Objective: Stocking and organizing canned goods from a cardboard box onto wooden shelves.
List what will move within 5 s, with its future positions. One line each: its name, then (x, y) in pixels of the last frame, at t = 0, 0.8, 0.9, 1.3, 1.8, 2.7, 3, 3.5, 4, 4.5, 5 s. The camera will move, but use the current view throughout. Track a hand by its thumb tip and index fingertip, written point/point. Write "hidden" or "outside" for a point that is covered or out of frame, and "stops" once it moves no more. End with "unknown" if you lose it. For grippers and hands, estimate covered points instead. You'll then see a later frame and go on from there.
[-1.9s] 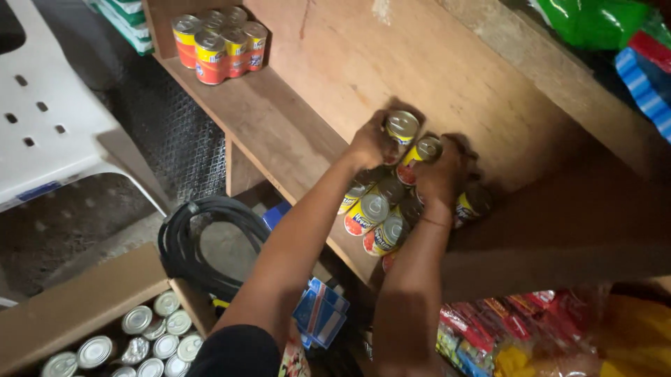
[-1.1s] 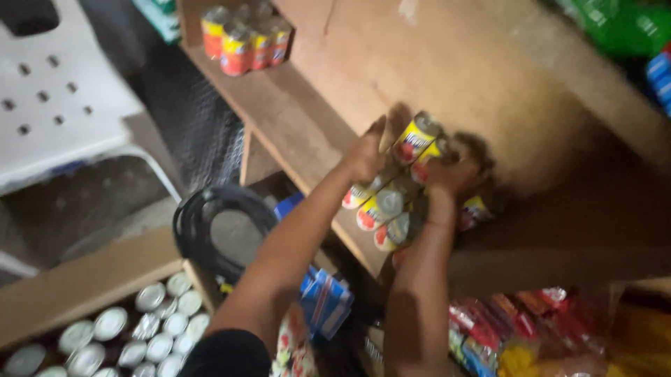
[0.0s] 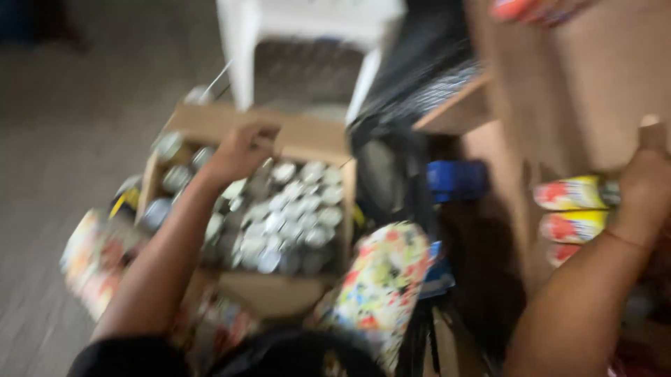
yellow Argentina corned beef can: hidden hidden hidden hidden hidden hidden hidden hidden hidden (278, 201) (289, 184)
left hand: (271, 155)/(275, 132) (190, 192)/(190, 182) (227, 210)/(225, 206) (255, 210)/(253, 203) (274, 174)/(259, 154) (242, 188)/(246, 155) (266, 170)/(265, 152) (276, 237)/(278, 223) (250, 207)/(243, 194) (269, 177)/(259, 182) (256, 164)/(269, 147)

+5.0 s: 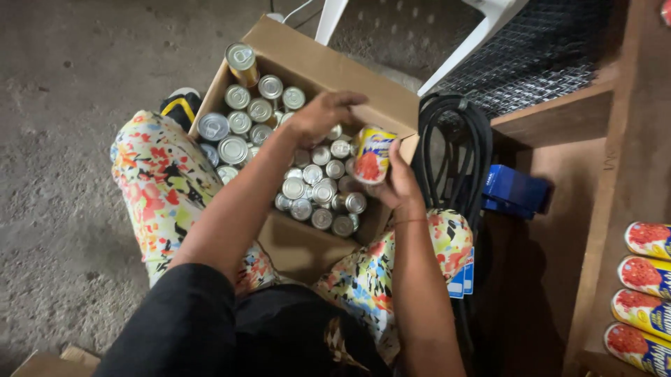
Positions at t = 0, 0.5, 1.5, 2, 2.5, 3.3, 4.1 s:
yellow Argentina corned beef can: (372, 155) (389, 150) (389, 152) (391, 151) (417, 155) (458, 175) (450, 165)
left hand: (345, 122)/(362, 108) (283, 151)/(281, 147) (296, 162)/(299, 142) (306, 141)/(311, 121) (320, 115)/(314, 105) (327, 157)/(331, 139) (327, 162)/(334, 142)
right hand: (398, 141)/(366, 139) (419, 133)/(392, 132) (414, 134)/(391, 134) (423, 136)/(393, 134) (450, 144)/(415, 140) (494, 174)/(456, 162) (489, 164)/(449, 152)

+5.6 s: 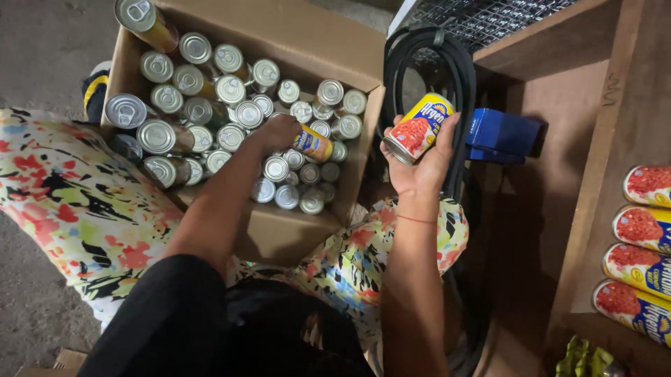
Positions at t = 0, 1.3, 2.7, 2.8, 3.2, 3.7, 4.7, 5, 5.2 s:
yellow Argentina corned beef can: (418, 128) (397, 124) outside outside outside outside stops
yellow Argentina corned beef can: hidden (320, 114) outside outside outside outside outside stops
left hand: (296, 137)/(295, 133) (296, 74)/(340, 93) outside outside outside outside outside outside outside
right hand: (463, 118)/(414, 114) (441, 111)/(403, 104) outside outside outside outside (657, 314)/outside outside outside

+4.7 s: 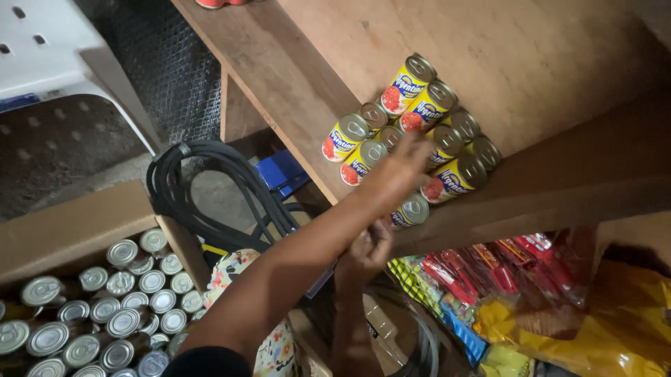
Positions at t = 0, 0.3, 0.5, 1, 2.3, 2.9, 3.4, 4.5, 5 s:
yellow Argentina corned beef can: hidden hidden hidden hidden (132, 258) (158, 235) (190, 217) (202, 207) (197, 208)
left hand: (426, 181)/(437, 147) (411, 171)/(407, 151) (400, 171)/(400, 143) (118, 280)/(108, 265) (102, 256)/(120, 234) (132, 227)/(144, 221) (169, 324)/(156, 314) (164, 261)/(160, 258) (161, 262)/(157, 252)
right hand: (364, 227)/(378, 218) (372, 229)/(386, 218) (364, 230)/(378, 220) (168, 251)/(171, 232) (162, 218)/(161, 212) (138, 248)/(141, 226) (183, 214)/(188, 200) (201, 205)/(199, 196) (193, 205)/(198, 189)

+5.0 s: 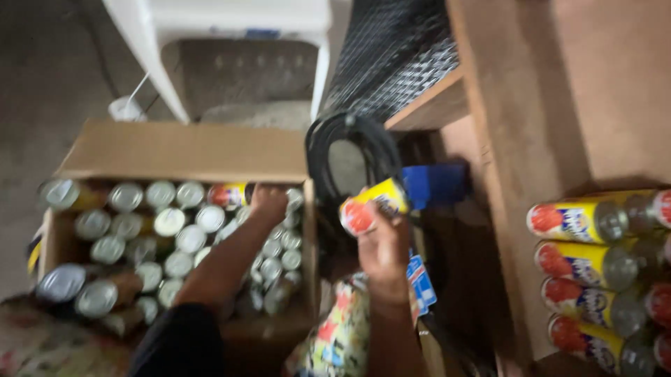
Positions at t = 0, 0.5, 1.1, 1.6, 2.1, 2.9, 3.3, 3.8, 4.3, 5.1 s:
yellow Argentina corned beef can: (373, 206) (367, 221) (357, 232) (371, 283) (276, 248) (327, 266) (461, 258) (571, 187) (567, 112) (589, 141)
orange and yellow three-can pack: hidden (281, 224) (274, 260) (291, 327) (264, 314) (286, 311) (418, 263) (582, 145) (570, 70) (614, 16)
left hand: (280, 206)/(280, 195) (266, 209)/(264, 201) (243, 275)/(236, 230) (282, 260)/(300, 236) (214, 266)/(255, 266) (282, 317)/(282, 271) (404, 264)/(382, 201) (548, 168)/(538, 102) (527, 91)/(510, 51) (536, 159)/(578, 116)
right hand: (374, 204)/(383, 186) (372, 212)/(371, 199) (374, 220)/(356, 208) (401, 265)/(359, 229) (277, 228)/(273, 230) (322, 250)/(318, 245) (466, 242)/(459, 228) (571, 173)/(572, 161) (572, 99)/(572, 89) (545, 133)/(567, 126)

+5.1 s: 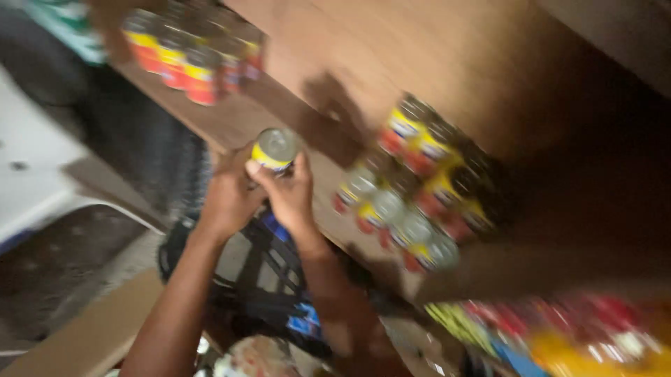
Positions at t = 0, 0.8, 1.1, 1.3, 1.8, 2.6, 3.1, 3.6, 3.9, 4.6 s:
yellow Argentina corned beef can: (273, 155) (415, 202) (414, 195) (415, 190) (390, 218) hidden hidden hidden hidden hidden
yellow Argentina corned beef can: hidden hidden hidden hidden hidden hidden hidden hidden (169, 375) outside
left hand: (267, 184)/(259, 142) (410, 227)/(402, 170) (407, 217)/(400, 166) (406, 215)/(399, 155) (180, 348)/(157, 306) (211, 375)/(203, 354) (208, 347)/(190, 330) (200, 346)/(183, 329) (157, 360)/(139, 337) outside
right hand: (254, 165)/(271, 147) (292, 322)/(302, 311) (285, 325)/(300, 308) (286, 318)/(298, 298) (225, 350)/(231, 335) (131, 370)/(133, 340) outside/(122, 340) (125, 369)/(129, 332) (133, 348)/(137, 318) outside

